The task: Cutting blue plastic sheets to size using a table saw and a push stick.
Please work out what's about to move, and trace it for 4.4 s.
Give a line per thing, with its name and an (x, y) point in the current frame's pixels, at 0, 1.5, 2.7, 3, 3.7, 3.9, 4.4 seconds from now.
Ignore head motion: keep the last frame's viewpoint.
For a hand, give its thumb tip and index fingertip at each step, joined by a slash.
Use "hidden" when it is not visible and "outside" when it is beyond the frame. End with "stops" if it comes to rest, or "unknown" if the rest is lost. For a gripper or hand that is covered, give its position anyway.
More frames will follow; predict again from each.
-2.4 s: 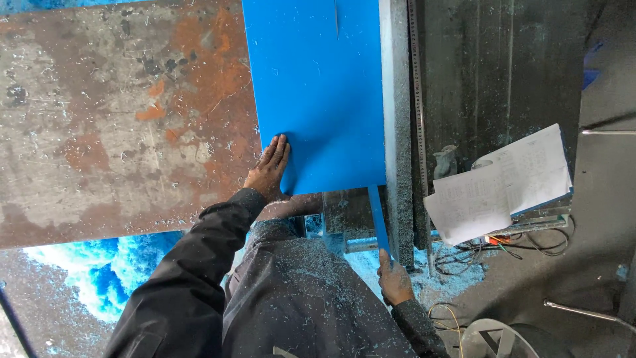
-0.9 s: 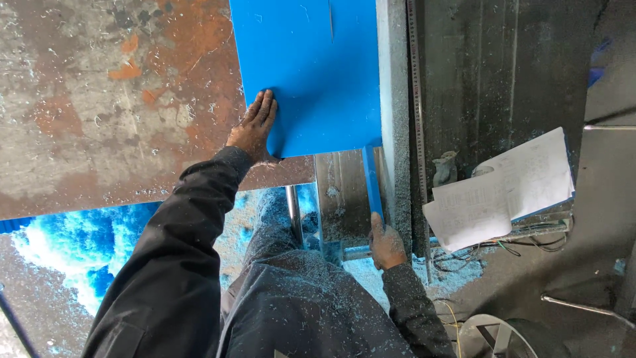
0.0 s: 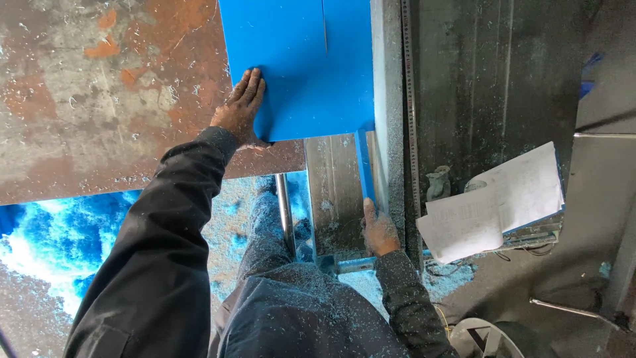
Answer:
blue push stick: (365, 169) (364, 93) (370, 193) (356, 207) (246, 65) (262, 110) (295, 184)
blue plastic sheet: (298, 66) outside outside outside (243, 13) (250, 44) (249, 129)
left hand: (267, 151)/(262, 83) (262, 81)/outside (254, 60)/(209, 11) (291, 78)/(250, 20) (241, 89)/(184, 40) (259, 141)/(206, 108) (226, 165)/(227, 173)
right hand: (368, 203)/(368, 228) (368, 123)/(365, 152) (378, 228)/(366, 245) (366, 241)/(359, 261) (251, 118)/(279, 99) (266, 152)/(276, 144) (303, 226)/(314, 204)

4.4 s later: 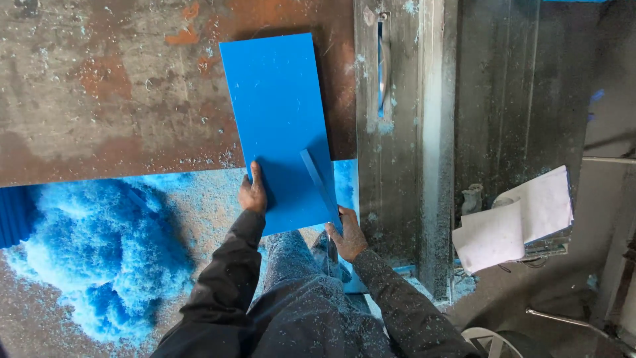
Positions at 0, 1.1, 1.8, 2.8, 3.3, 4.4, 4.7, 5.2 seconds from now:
blue push stick: (320, 187) (417, 285) (398, 314) (408, 313) (403, 308) (403, 289) (404, 286) (403, 281)
blue plastic sheet: (279, 133) (384, 219) (378, 199) (375, 190) (373, 186) (376, 170) (378, 166) (379, 157)
left hand: (256, 166)/(250, 176) (352, 241)/(336, 241) (352, 227)/(339, 233) (350, 274)/(336, 232) (343, 281)/(333, 236) (348, 264)/(336, 221) (348, 260)/(335, 216) (347, 254)/(336, 208)
right hand: (328, 227)/(337, 207) (414, 326)/(423, 298) (402, 351)/(404, 345) (421, 354)/outside (415, 346)/outside (412, 329)/(406, 342) (411, 325)/(405, 338) (409, 319)/(402, 332)

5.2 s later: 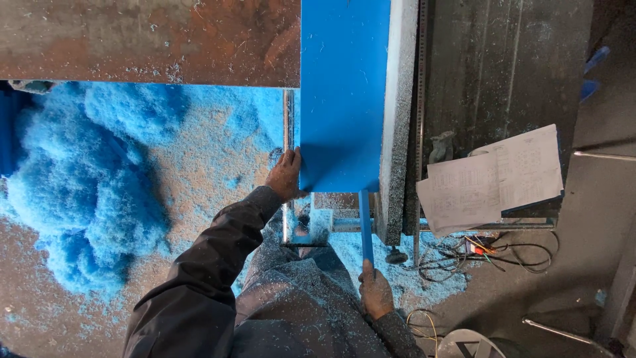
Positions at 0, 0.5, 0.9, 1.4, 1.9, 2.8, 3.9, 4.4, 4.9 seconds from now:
blue push stick: (366, 229) (365, 212) (365, 193) (363, 175) (359, 160) (364, 124) (362, 81) (364, 32) outside
blue plastic sheet: (343, 92) (342, 79) (343, 66) (341, 57) (336, 46) (337, 9) outside outside outside
left hand: (307, 198)/(297, 147) (308, 184)/(297, 138) (307, 167)/(304, 116) (305, 152)/(302, 91) (301, 137)/(299, 73) (303, 101)/(301, 33) (299, 65)/outside (299, 27)/outside outside
right hand: (366, 265)/(361, 281) (365, 248)/(358, 264) (365, 229)/(358, 248) (362, 210)/(358, 231) (359, 195)/(356, 215) (361, 156)/(358, 181) (361, 111)/(357, 139) (363, 62)/(360, 96) (391, 21)/(380, 60)

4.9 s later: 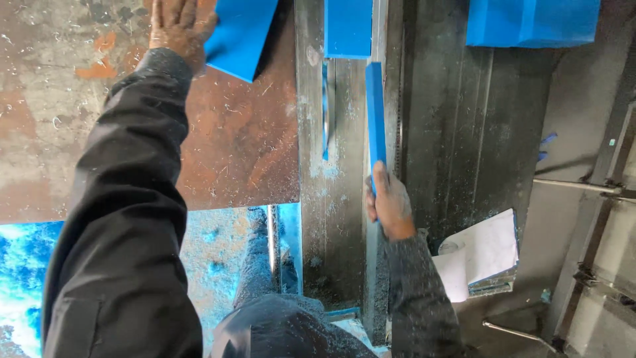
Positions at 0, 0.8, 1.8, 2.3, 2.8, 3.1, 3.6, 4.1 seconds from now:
blue push stick: (376, 117) (302, 267) (387, 320) (399, 341) (389, 344) (387, 340) (369, 343) (357, 333)
blue plastic sheet: (241, 32) (232, 144) (311, 281) (349, 250) (357, 240) (356, 234) (352, 223) (345, 214)
left hand: (201, 50)/(215, 7) (246, 250)/(200, 213) (290, 268)/(292, 258) (341, 252)/(324, 235) (351, 245)/(331, 227) (347, 247)/(329, 232) (344, 255)/(327, 229) (339, 278)/(352, 229)
right hand: (379, 164)/(368, 188) (299, 312)/(306, 303) outside outside outside outside outside outside

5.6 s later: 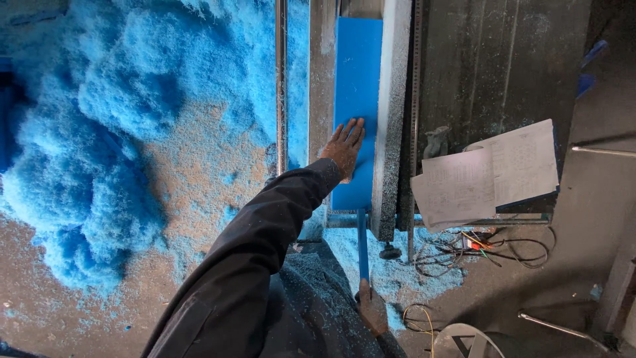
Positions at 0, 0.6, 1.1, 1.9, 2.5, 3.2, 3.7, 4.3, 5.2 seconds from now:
blue push stick: (363, 246) (361, 241) (360, 232) (360, 214) (357, 189) (362, 170) (366, 163) (363, 169) (364, 162)
blue plastic sheet: (356, 111) (354, 106) (355, 97) (356, 80) (352, 56) (357, 39) (361, 23) (357, 14) (362, 5)
left hand: (351, 163)/(363, 130) (352, 168)/(363, 122) (349, 141)/(363, 116) (342, 167)/(329, 139) (336, 161)/(325, 142) (311, 180)/(304, 166) (279, 24)/(275, 13) outside outside
right hand: (365, 282)/(360, 299) (361, 278)/(357, 296) (359, 270)/(354, 287) (357, 252)/(350, 267) (356, 222)/(348, 243) (359, 203)/(353, 223) (365, 197)/(359, 215) (360, 203)/(352, 220) (351, 209)/(361, 200)

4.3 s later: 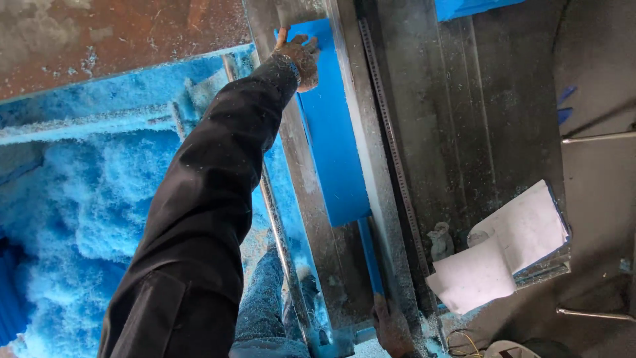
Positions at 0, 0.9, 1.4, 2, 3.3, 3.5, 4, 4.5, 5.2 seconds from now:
blue push stick: (371, 257) (368, 241) (366, 228) (355, 192) (308, 109) (310, 127) (315, 174) (306, 201) (203, 245)
blue plastic sheet: (328, 127) (329, 112) (322, 98) (305, 62) outside stops
thin blue plastic offcut: hidden (296, 118) (296, 118) (296, 118) (276, 96) (285, 108) (238, 140) (217, 168) (145, 282)
left hand: (312, 76)/(320, 45) (321, 66)/(318, 31) (313, 62)/(306, 19) (296, 20)/outside (239, 53)/(262, 28) (256, 51)/(267, 38) (215, 84)/(234, 79) (135, 169)/(139, 160) (84, 246)/(100, 248)
right hand: (379, 296)/(375, 313) (370, 298)/(376, 281) (372, 265)/(372, 284) (367, 226)/(366, 249) (319, 141)/(316, 170) (315, 159)/(310, 187) (319, 215)/(310, 237) (314, 244)/(309, 263) (207, 283)/(228, 290)

